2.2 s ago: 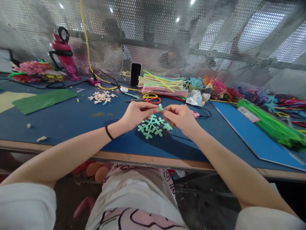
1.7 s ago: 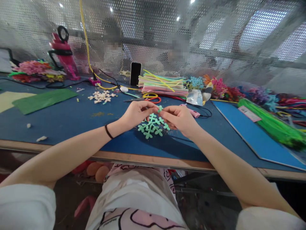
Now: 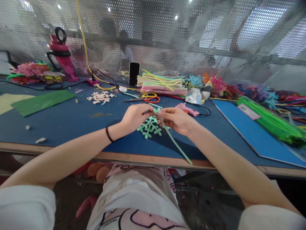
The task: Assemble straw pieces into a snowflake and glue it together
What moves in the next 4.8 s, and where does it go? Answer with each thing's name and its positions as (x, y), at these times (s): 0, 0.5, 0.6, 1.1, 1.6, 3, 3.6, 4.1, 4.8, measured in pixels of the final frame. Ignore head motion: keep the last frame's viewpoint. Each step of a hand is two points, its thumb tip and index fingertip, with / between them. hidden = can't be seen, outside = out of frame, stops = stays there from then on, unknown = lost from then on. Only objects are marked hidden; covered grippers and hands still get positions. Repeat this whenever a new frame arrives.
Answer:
mint green pipe cleaner: (168, 132) (168, 134) (170, 133) (175, 126) (179, 133) (152, 127) (150, 131) (157, 121) (144, 127)
left hand: (153, 113)/(153, 115) (154, 112)/(155, 115) (154, 113)/(155, 115) (160, 113)/(157, 115) (160, 113)/(158, 115) (161, 112)/(157, 116) (162, 121)/(158, 120) (154, 119)/(152, 121) (158, 118)/(155, 123)
right hand: (156, 113)/(159, 115) (157, 115)/(158, 113) (157, 113)/(158, 112) (156, 112)/(160, 109) (159, 113)/(163, 118) (159, 113)/(160, 108) (161, 116)/(160, 118) (154, 119)/(158, 122) (160, 116)/(158, 115)

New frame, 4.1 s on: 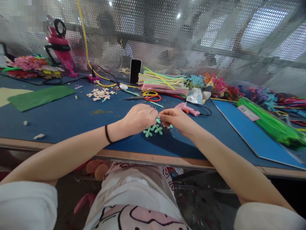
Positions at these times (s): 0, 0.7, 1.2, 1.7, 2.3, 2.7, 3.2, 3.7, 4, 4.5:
mint green pipe cleaner: (158, 120) (146, 125) (144, 128) (156, 127) (157, 109) (158, 109) (161, 113) (161, 106) stops
left hand: (156, 118)/(153, 120) (161, 117)/(157, 121) (156, 120)/(154, 122) (160, 111)/(157, 114) (159, 109)/(155, 110) (159, 111)/(157, 111) (161, 107)/(157, 110) (163, 110)/(158, 114) (160, 113)/(156, 116) (161, 110)/(157, 110)
right hand: (156, 117)/(160, 121) (163, 114)/(160, 114) (155, 115)/(165, 120) (159, 108)/(158, 110) (159, 110)/(157, 112) (158, 112)/(159, 113) (159, 111)/(161, 112) (160, 108)/(162, 109) (161, 109)/(163, 112) (162, 110)/(159, 110)

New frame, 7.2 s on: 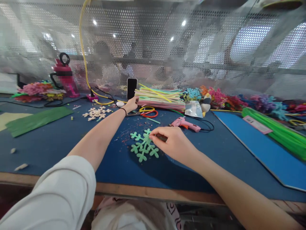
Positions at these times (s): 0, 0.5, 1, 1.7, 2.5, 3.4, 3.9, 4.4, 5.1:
mint green pipe cleaner: (147, 134) (147, 134) (147, 135) (147, 135) (150, 132) (169, 144) (147, 149) (143, 143) (143, 155)
right hand: (153, 137)/(150, 140) (152, 137)/(150, 140) (152, 138)/(149, 141) (152, 139)/(149, 141) (153, 133)/(152, 134) (148, 136)/(156, 142) (148, 136)/(151, 135) (146, 131)/(149, 133) (150, 142)/(152, 141)

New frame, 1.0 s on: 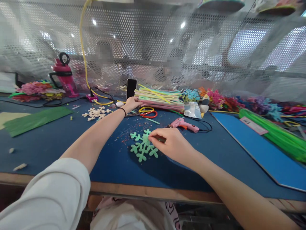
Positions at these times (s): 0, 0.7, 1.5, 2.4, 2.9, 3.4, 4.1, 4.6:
mint green pipe cleaner: (147, 135) (147, 135) (150, 132) (169, 144) (147, 148) (143, 143) (142, 154) (142, 149)
left hand: (143, 104)/(140, 104) (138, 104)/(137, 103) (151, 134)/(150, 132) (150, 140)/(149, 141) (149, 133)/(146, 134) (148, 134)/(144, 137) (152, 145)/(147, 147) (149, 138)/(145, 141)
right hand: (152, 138)/(149, 141) (151, 139)/(149, 141) (153, 133)/(151, 134) (148, 136)/(156, 142) (148, 136)/(151, 135) (146, 131)/(149, 133) (150, 142)/(152, 141) (148, 134)/(151, 138)

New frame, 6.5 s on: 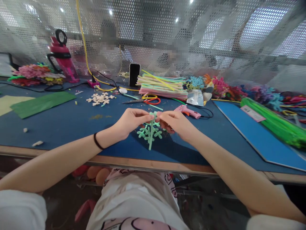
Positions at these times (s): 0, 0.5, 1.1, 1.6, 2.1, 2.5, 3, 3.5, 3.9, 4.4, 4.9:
mint green pipe cleaner: (152, 127) (155, 125) (158, 126) (156, 124) (153, 118) (153, 120) (151, 115) (154, 114) (166, 123) (156, 126) (155, 116)
left hand: (156, 119)/(152, 121) (155, 117)/(150, 117) (156, 118)/(155, 111) (155, 119)/(152, 113) (154, 113)/(152, 115) (155, 116)/(149, 121) (155, 117)/(152, 115) (155, 118)/(155, 116) (155, 120)/(154, 119) (156, 117)/(153, 117) (157, 118)/(154, 120)
right hand: (154, 116)/(158, 125) (151, 122)/(155, 121) (154, 117)/(156, 117) (154, 117)/(151, 115) (156, 120)/(153, 118) (158, 119)/(153, 119) (157, 119)/(152, 119) (155, 119)/(156, 123) (156, 119)/(161, 125) (155, 120)/(157, 120) (154, 116)/(158, 115)

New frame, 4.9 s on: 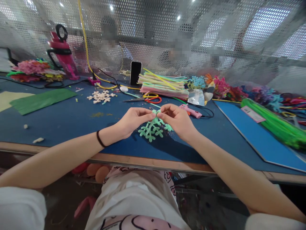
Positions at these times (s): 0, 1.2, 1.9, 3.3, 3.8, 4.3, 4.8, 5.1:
mint green pipe cleaner: (157, 114) (157, 119) (157, 121) (155, 116) (154, 120) (152, 114) (154, 114) (157, 118)
left hand: (159, 117)/(155, 118) (154, 120)/(153, 122) (153, 120)/(154, 121) (159, 121)/(155, 118) (159, 122)/(154, 121) (156, 111)/(149, 112) (156, 117)/(152, 117) (157, 120)/(154, 120)
right hand: (156, 114)/(159, 113) (157, 115)/(164, 122) (158, 120)/(166, 125) (157, 116)/(158, 118) (155, 117)/(157, 119) (153, 119)/(155, 129) (161, 116)/(159, 119) (159, 122)/(159, 125)

